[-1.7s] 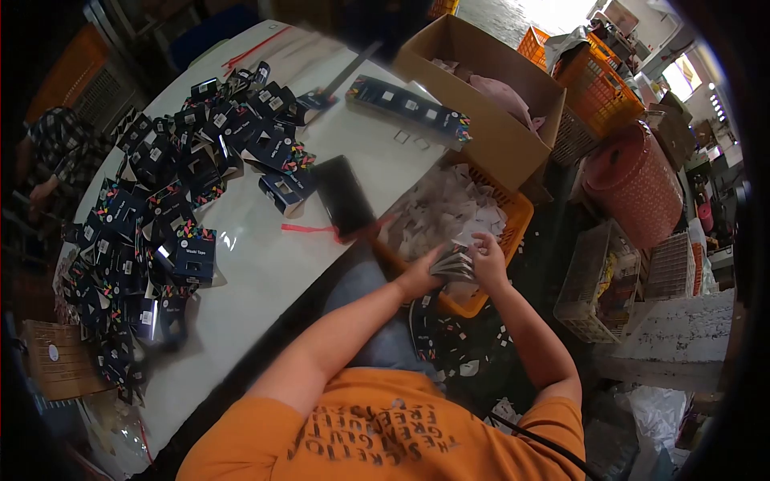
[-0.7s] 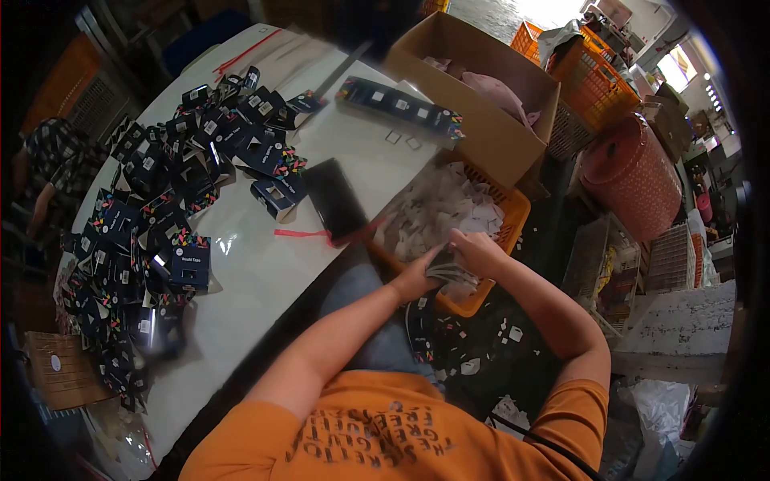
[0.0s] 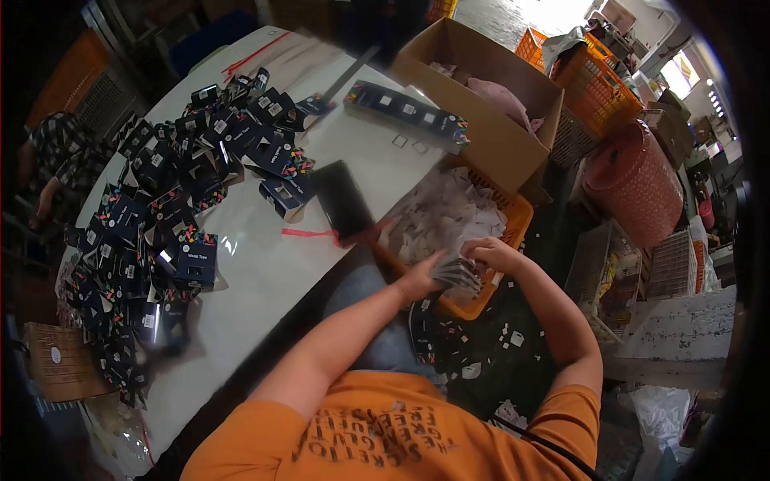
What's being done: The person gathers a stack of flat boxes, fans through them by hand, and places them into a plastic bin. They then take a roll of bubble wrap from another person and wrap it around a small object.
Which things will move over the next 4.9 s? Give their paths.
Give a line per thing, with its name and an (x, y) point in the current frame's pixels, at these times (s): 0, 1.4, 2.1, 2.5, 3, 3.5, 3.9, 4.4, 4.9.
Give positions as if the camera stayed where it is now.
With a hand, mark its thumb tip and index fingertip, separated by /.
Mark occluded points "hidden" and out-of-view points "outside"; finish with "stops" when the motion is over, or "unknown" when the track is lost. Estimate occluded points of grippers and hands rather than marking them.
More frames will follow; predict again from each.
stack of flat dark printed boxes: (456, 269) (377, 249) (225, 306) (238, 301) (257, 287) (255, 284) (253, 288) (255, 290) (246, 288)
left hand: (451, 284)/(451, 251) (361, 220)/(354, 231) (197, 360)/(161, 324) (223, 333)/(198, 301) (229, 324)/(227, 297) (231, 320)/(233, 303) (234, 325)/(231, 301) (233, 324)/(232, 315) (239, 333)/(228, 316)
right hand: (470, 258)/(462, 258) (446, 289)/(426, 258) (269, 288)/(254, 272) (272, 275)/(262, 267) (277, 234)/(264, 238) (284, 219)/(270, 254) (293, 219)/(260, 232) (295, 211)/(261, 224) (281, 211)/(266, 221)

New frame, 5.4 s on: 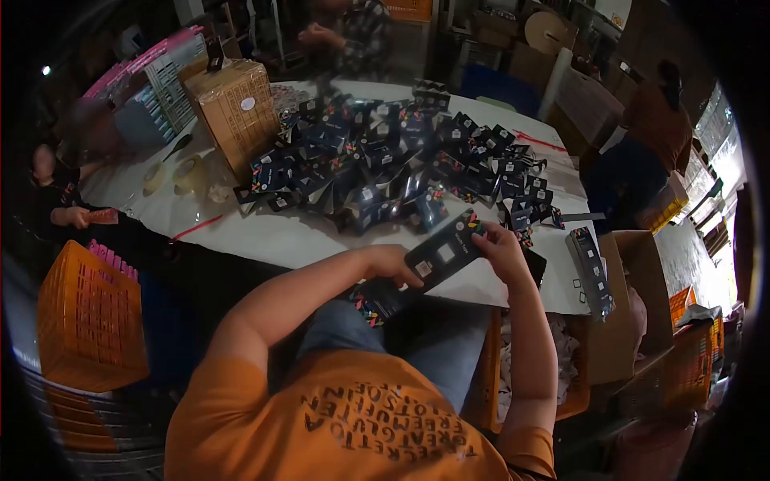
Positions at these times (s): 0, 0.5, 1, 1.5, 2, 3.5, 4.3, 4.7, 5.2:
stack of flat dark printed boxes: (421, 267) (441, 254) stops
red patterned tube: (100, 218) (100, 218) (100, 218) (103, 216) (106, 223) (236, 95) (180, 85) (176, 80) (187, 99)
left hand: (418, 286)/(418, 279) (416, 264)/(414, 251) (141, 237)/(141, 236) (115, 209)/(116, 218) (120, 214)/(123, 214) (247, 125)/(280, 129) (229, 115)/(223, 107) (225, 124)/(227, 119) (232, 139)/(230, 129)
right hand: (473, 237)/(471, 228) (481, 240)/(487, 243) (480, 239)/(492, 237) (491, 244)/(497, 239) (471, 224)/(476, 222) (294, 133)/(279, 120) (192, 84)/(195, 79) (170, 59)/(177, 55) (200, 84)/(202, 87)

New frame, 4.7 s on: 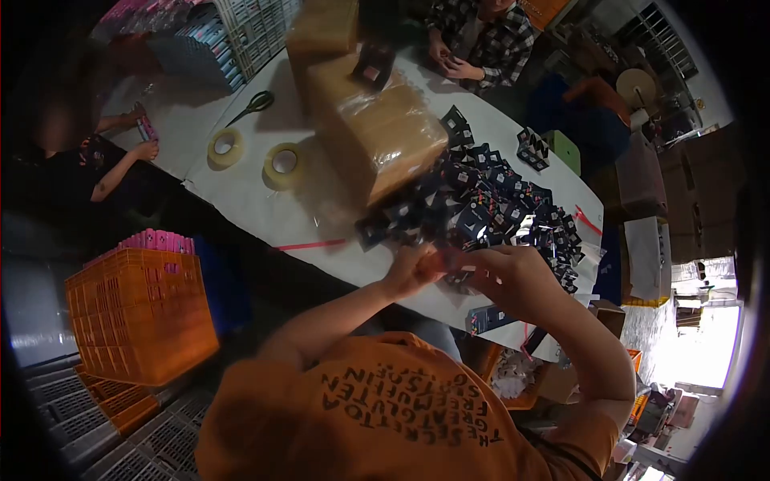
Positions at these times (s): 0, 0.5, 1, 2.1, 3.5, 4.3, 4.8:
red patterned tube: (438, 263) (439, 277) (450, 268) (448, 268) (445, 279) (451, 243) (447, 249)
left hand: (446, 278)/(440, 259) (447, 288)/(444, 275) (459, 273)/(450, 265) (453, 269)/(447, 262) (441, 286)/(445, 267) (443, 257)/(442, 239) (445, 255)/(438, 248)
right hand: (466, 287)/(464, 264) (471, 294)/(466, 289) (474, 304)/(466, 280) (465, 326)/(464, 295) (457, 270)/(438, 260) (479, 232)/(475, 223) (464, 288)/(444, 266)

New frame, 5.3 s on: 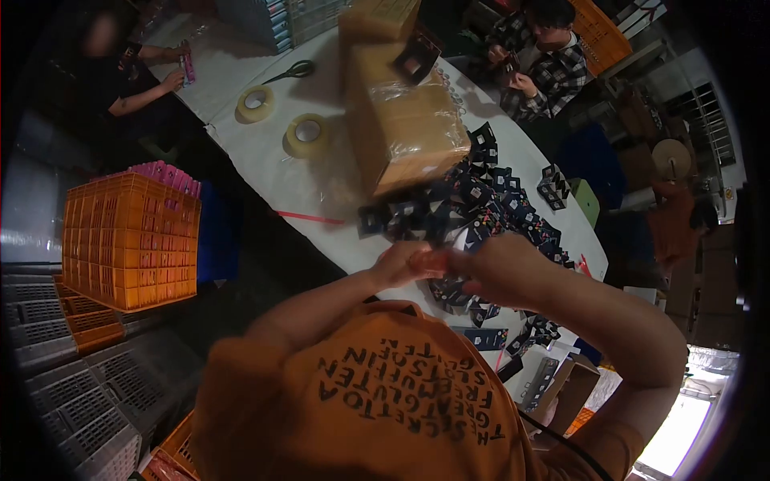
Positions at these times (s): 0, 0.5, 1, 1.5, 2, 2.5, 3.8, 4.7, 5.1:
right hand: (464, 282)/(443, 261) (473, 284)/(466, 274) (462, 286)/(459, 281) (423, 294)/(432, 283) (459, 301)/(457, 281) (465, 287)/(448, 274) (457, 310)/(449, 279) (465, 287)/(459, 280) (451, 306)/(442, 279)

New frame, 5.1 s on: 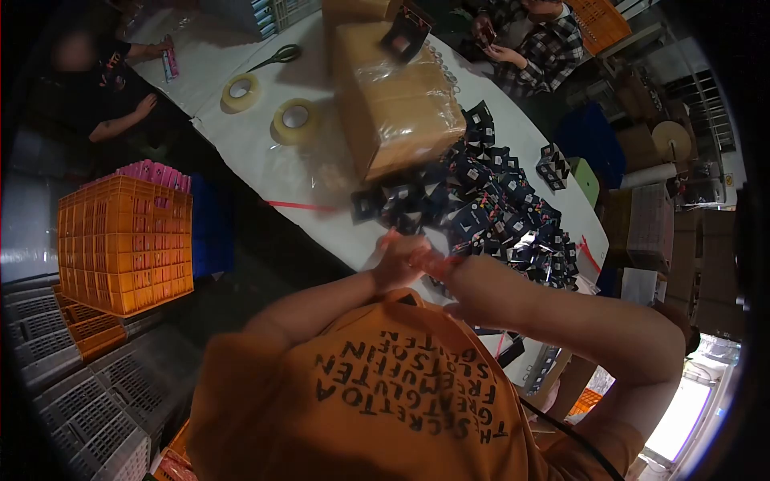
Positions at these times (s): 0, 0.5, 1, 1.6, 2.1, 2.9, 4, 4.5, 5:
red patterned tube: (428, 261) (429, 261) (430, 258) (429, 258) (431, 255) (432, 260) (432, 243) (436, 245) (434, 249)
right hand: (448, 300)/(438, 272) (449, 312)/(442, 281) (509, 267)/(501, 249) (448, 288)/(443, 268) (448, 291)/(454, 279) (482, 303)/(476, 282) (465, 278)/(460, 253) (477, 276)/(461, 255) (474, 264)/(471, 253)

